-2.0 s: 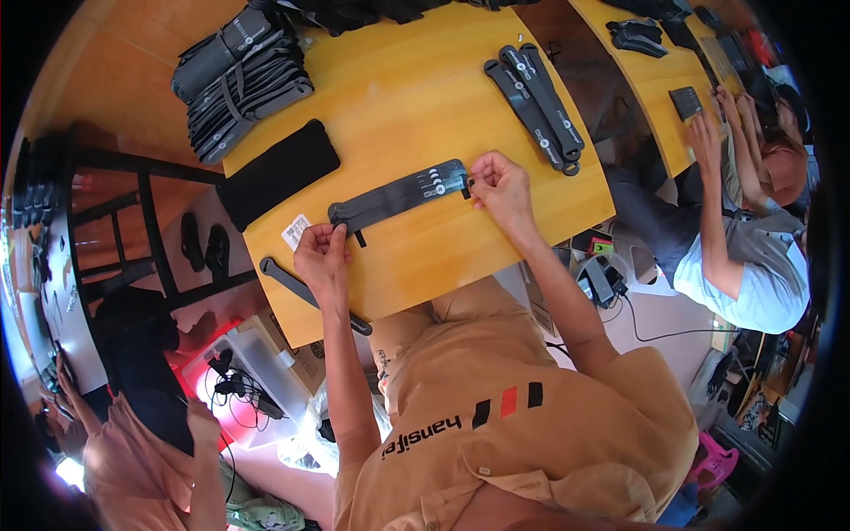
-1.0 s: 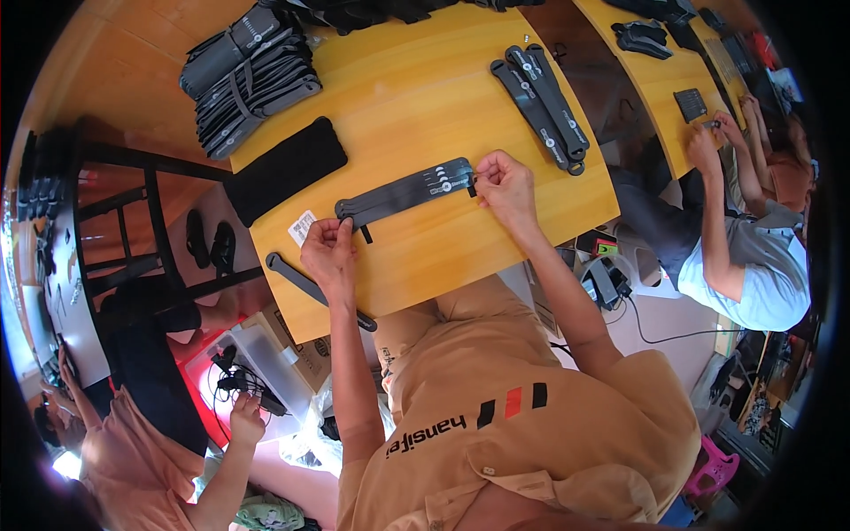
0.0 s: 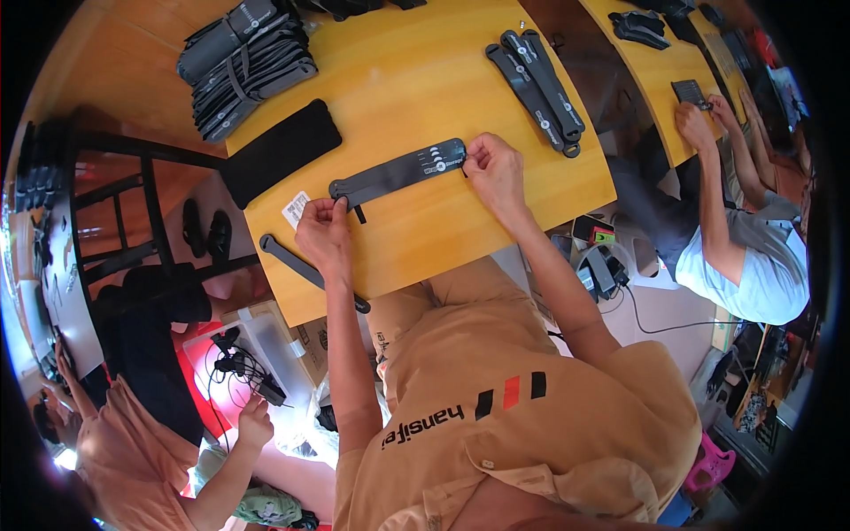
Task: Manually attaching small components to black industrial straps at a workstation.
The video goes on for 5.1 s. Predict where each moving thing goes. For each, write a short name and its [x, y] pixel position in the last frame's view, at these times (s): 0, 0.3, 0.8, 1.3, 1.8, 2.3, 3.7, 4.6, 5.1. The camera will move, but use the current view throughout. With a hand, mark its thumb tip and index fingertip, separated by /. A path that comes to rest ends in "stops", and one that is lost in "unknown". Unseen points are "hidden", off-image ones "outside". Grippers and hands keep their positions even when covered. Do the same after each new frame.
thin stack of dark gray straps: [305, 269] [305, 269] [305, 269] [305, 269] [305, 269] [319, 269] [333, 279] [356, 277] [375, 280]
left hand: [339, 199]/[335, 208] [337, 199]/[327, 204] [411, 204]/[382, 168] [423, 209]/[382, 165] [350, 221]/[306, 196] [330, 317]/[342, 306] [385, 304]/[389, 293] [405, 332]/[406, 346] [391, 349]/[407, 370]
right hand: [471, 159]/[473, 154] [470, 154]/[470, 150] [453, 181]/[447, 153] [443, 186]/[442, 149] [419, 207]/[419, 164] [366, 291]/[360, 267] [426, 320]/[422, 317] [414, 328]/[414, 324] [419, 355]/[415, 349]

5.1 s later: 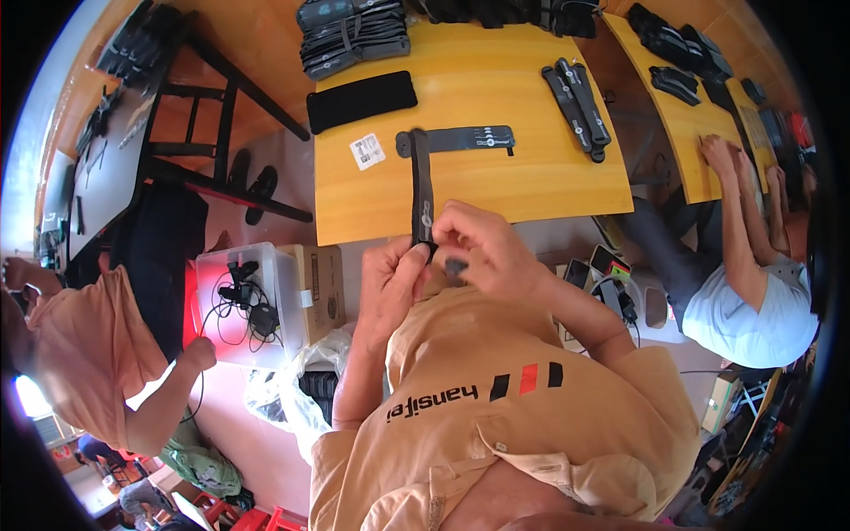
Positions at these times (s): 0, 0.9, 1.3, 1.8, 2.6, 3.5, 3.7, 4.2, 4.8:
dark gray strap with white logo: hidden [576, 177] [631, 156] [586, 169] [474, 199] [456, 157] stops
thin stack of dark gray straps: [422, 192] [395, 283] [324, 214] [348, 183] stops
left hand: [422, 243]/[429, 274] [278, 321]/[280, 346] [298, 271]/[309, 294] [342, 245]/[356, 259] [425, 212]/[425, 214] [402, 164]/[400, 165] stops
right hand: [446, 254]/[445, 245] [650, 126]/[646, 135] [693, 125]/[689, 150] [646, 165]/[636, 156] [532, 187]/[526, 176] [512, 152]/[513, 151] stops

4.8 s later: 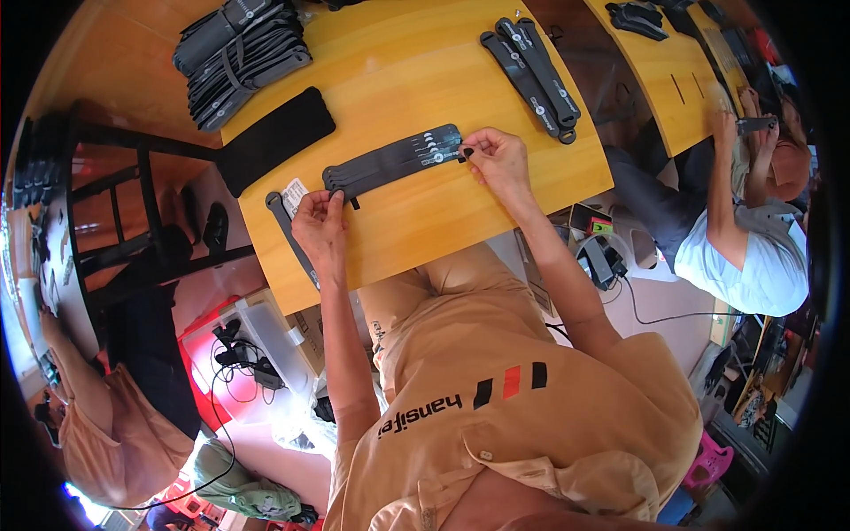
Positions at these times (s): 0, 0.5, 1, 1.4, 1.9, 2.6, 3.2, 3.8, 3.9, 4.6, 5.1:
left hand: [337, 192]/[334, 197] [339, 195]/[335, 201] [339, 194]/[335, 200] [339, 194]/[335, 201] [338, 194]/[335, 201] [338, 194]/[334, 199] [336, 192]/[332, 198] [332, 190]/[326, 196] [333, 190]/[327, 195] [397, 206]/[359, 171] [283, 323]/[282, 309]
right hand: [463, 149]/[465, 148] [467, 152]/[466, 151] [471, 153]/[466, 148] [471, 153]/[466, 148] [469, 152]/[465, 148] [466, 151]/[463, 147] [466, 149]/[463, 145] [465, 145]/[464, 144] [465, 145]/[465, 144] [477, 162]/[471, 151] [338, 289]/[328, 249]

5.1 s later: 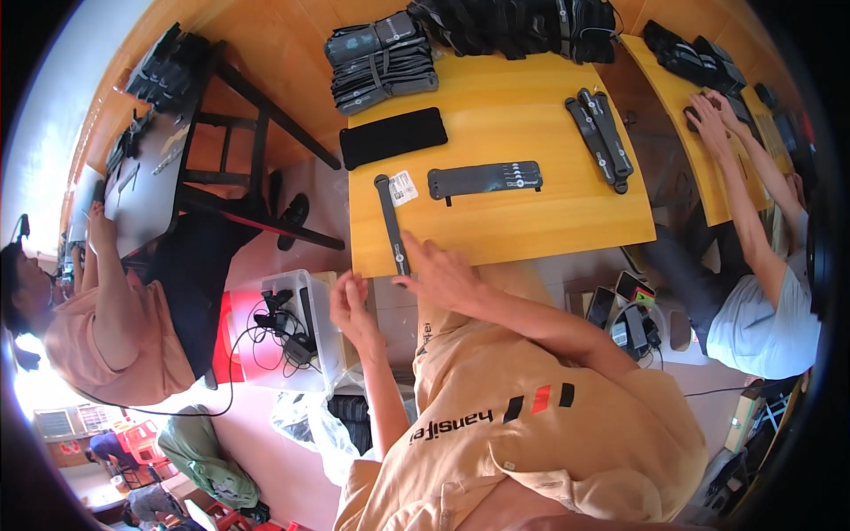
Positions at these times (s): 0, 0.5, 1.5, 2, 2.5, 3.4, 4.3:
thin stack of dark gray straps: [393, 227] [404, 240] [398, 228] [398, 229] [397, 231] [400, 249] [447, 255]
left hand: [352, 281]/[354, 272] [410, 272]/[420, 267] [455, 265]/[436, 250] [463, 266]/[444, 241] [465, 274]/[443, 239] [456, 280]/[447, 261] [448, 297]/[454, 326]
right hand: [411, 269]/[413, 233] [433, 283]/[428, 260] [479, 278]/[475, 273] [481, 269]/[477, 264] [478, 267]/[477, 263] [470, 283]/[471, 279] [455, 310]/[466, 301]

